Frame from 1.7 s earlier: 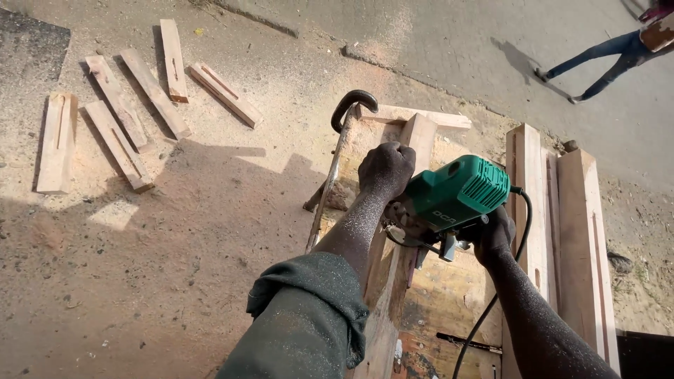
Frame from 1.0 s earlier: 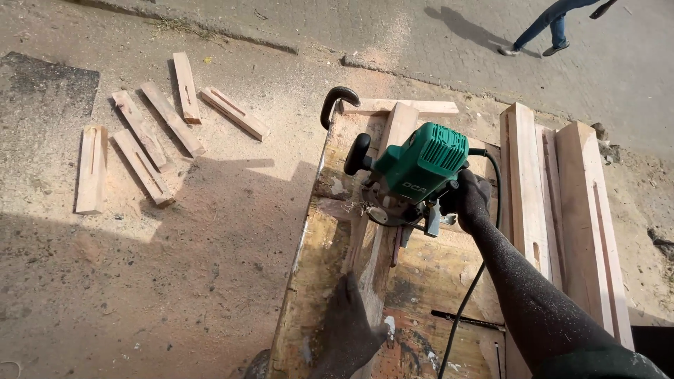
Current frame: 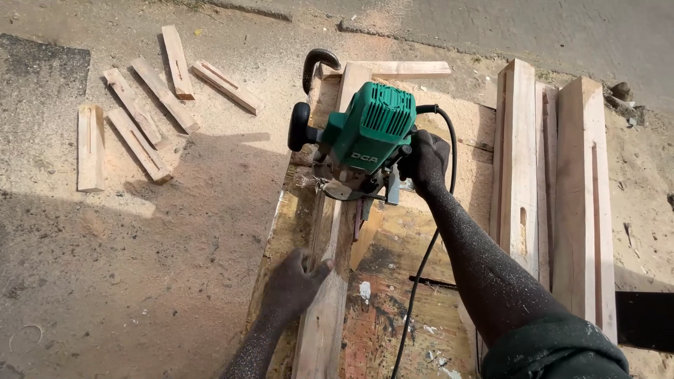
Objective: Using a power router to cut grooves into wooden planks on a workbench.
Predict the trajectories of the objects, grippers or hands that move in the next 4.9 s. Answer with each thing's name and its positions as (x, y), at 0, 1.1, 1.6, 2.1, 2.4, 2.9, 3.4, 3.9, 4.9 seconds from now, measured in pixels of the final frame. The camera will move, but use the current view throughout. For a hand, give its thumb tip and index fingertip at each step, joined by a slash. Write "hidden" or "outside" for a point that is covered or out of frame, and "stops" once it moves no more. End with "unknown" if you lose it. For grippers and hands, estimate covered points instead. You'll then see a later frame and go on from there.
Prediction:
green power router: (369, 137) (367, 134) (365, 111) (365, 125) (367, 132) (365, 125) (364, 122) (362, 158) (350, 209)
long wooden plank with dark grain patch: (331, 247) (277, 232) stops
left hand: (332, 260)/(315, 265) (296, 99)/(298, 118) (301, 81)/(299, 100) (300, 94)/(297, 111) (296, 105)/(311, 107) (298, 98)/(299, 113) (301, 96)/(308, 108) (290, 129)/(304, 134) (275, 164)/(275, 186)
right hand: (417, 135)/(415, 153) (412, 126)/(423, 136) (411, 103)/(409, 107) (409, 120)/(406, 126) (408, 126)/(406, 125) (411, 122)/(410, 121) (405, 121)/(405, 119) (409, 154)/(404, 156) (401, 214)/(405, 223)

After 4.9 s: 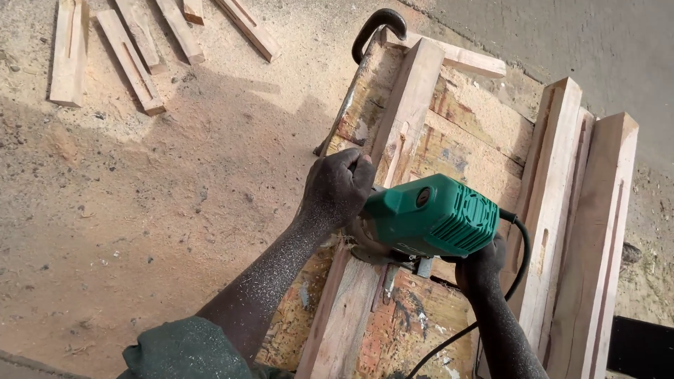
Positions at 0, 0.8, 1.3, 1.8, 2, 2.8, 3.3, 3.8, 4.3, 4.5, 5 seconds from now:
green power router: (427, 221) (426, 247) (409, 260) (397, 267) (410, 265) (403, 290) outside outside (390, 285) (403, 253) (410, 202)
long wooden plank with dark grain patch: (356, 276) (360, 282) (371, 206) (343, 205) (355, 201) (350, 282) stops
left hand: (364, 157)/(354, 180) (427, 150)/(403, 107) (423, 163)/(412, 106) (398, 156)/(387, 99) (393, 162)/(385, 130) (352, 239)/(333, 264) outside outside (329, 235)/(321, 262) (340, 201)/(334, 231) (352, 148)/(345, 175)
right hand: (467, 233)/(472, 244) (491, 251)/(475, 275) (476, 255)/(455, 245) (472, 248)/(471, 266) (474, 242)/(462, 272) (458, 292)/(448, 299) outside outside (454, 273)/(438, 290) (467, 247)/(454, 268) (466, 202)/(460, 221)

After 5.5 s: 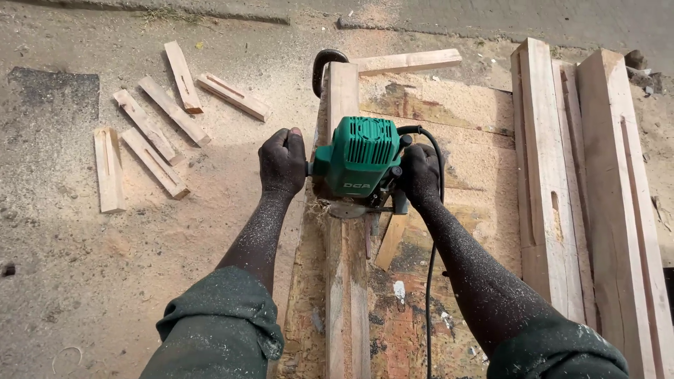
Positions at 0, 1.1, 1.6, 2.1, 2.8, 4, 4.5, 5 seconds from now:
green power router: (358, 160) (356, 134) (357, 141) (360, 281) outside (357, 212) (359, 173) (362, 147)
left hand: (292, 129)/(298, 152) (288, 112)/(297, 125) (288, 116)/(291, 134) (275, 253)/(283, 269) (268, 366)/outside (285, 188)/(293, 208) (288, 148)/(296, 167) (290, 123)/(297, 140)
right hand: (411, 151)/(406, 156) (400, 123)/(400, 129) (399, 125)/(394, 134) (424, 256)/(418, 266) outside/(402, 343) (410, 195)/(403, 202) (408, 161)/(406, 166) (411, 135)/(411, 143)

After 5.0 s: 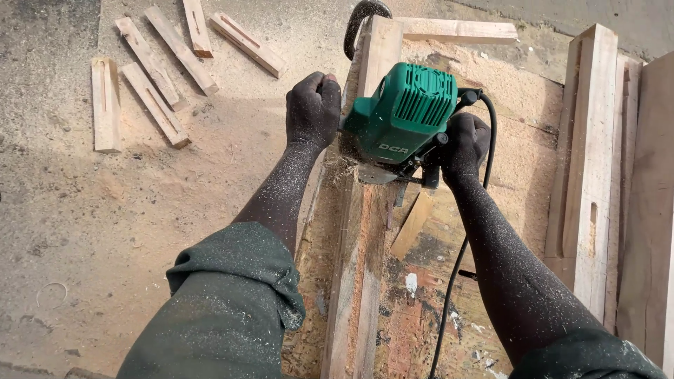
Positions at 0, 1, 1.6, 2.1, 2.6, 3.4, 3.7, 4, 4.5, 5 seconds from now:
green power router: (402, 119) (409, 89) (412, 77) (403, 103) (404, 105) (415, 75) (413, 77) (407, 81) (397, 246) outside
left hand: (326, 76)/(330, 98) (327, 52)/(331, 69) (342, 40)/(349, 59) (322, 67)/(318, 90) (326, 69)/(330, 72) (335, 39)/(337, 58) (333, 39)/(334, 60) (328, 45)/(334, 62) (301, 204)/(304, 229) outside
right hand: (459, 113)/(456, 123) (469, 87)/(461, 91) (463, 77)/(456, 79) (466, 91)/(462, 99) (463, 99)/(468, 106) (466, 77)/(461, 84) (460, 80)/(457, 89) (451, 86)/(448, 99) (470, 232)/(467, 244) outside

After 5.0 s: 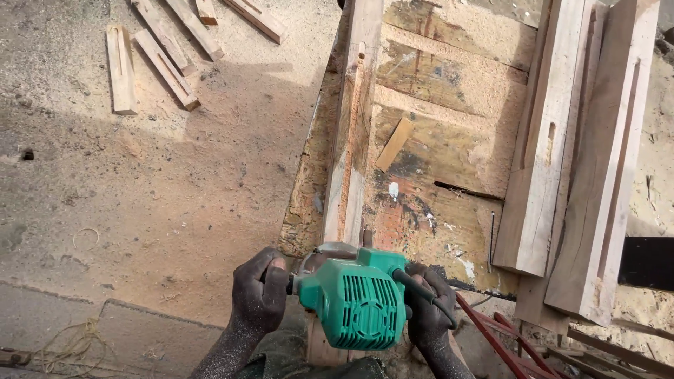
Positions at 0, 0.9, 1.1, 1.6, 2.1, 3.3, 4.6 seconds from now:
green power router: (355, 300) (361, 173) (363, 147) (371, 75) (381, 25) (357, 307) (368, 108)
left hand: (271, 256)/(282, 282) (294, 133)/(303, 154) (299, 109)/(307, 131) (312, 38)/(316, 59) outside/(326, 11) (291, 272)/(291, 280) (316, 77)/(321, 85)
right hand: (423, 285)/(421, 260) (413, 170)/(408, 182) (414, 138)/(404, 147) (420, 71)/(413, 80) (429, 22)/(421, 37) (412, 274)/(415, 285) (424, 102)/(419, 104)

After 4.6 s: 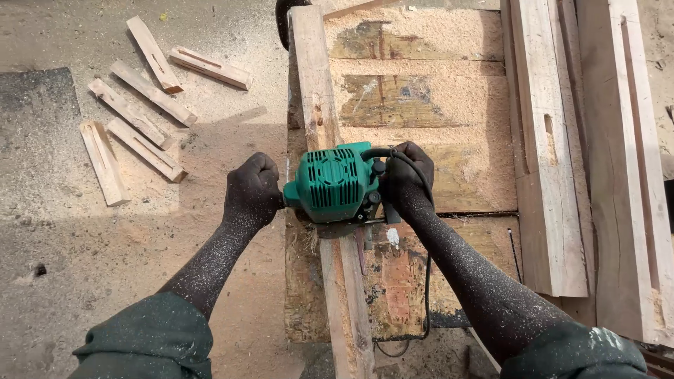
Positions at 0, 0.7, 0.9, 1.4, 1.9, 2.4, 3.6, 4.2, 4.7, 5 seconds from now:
green power router: (332, 185) (320, 93) (322, 121) (346, 265) (356, 362) (351, 363) (357, 374) outside outside outside
left hand: (264, 174)/(273, 180) (258, 79)/(265, 87) (263, 108)/(270, 117) (274, 253)/(280, 261) (278, 339)/(280, 354) (265, 373)/outside (255, 363)/outside outside outside outside
right hand: (392, 158)/(388, 161) (375, 77)/(369, 87) (379, 103)/(374, 114) (410, 229)/(401, 237) (429, 321)/(419, 330) (427, 308)/(417, 304) (424, 332)/(416, 338) outside outside outside

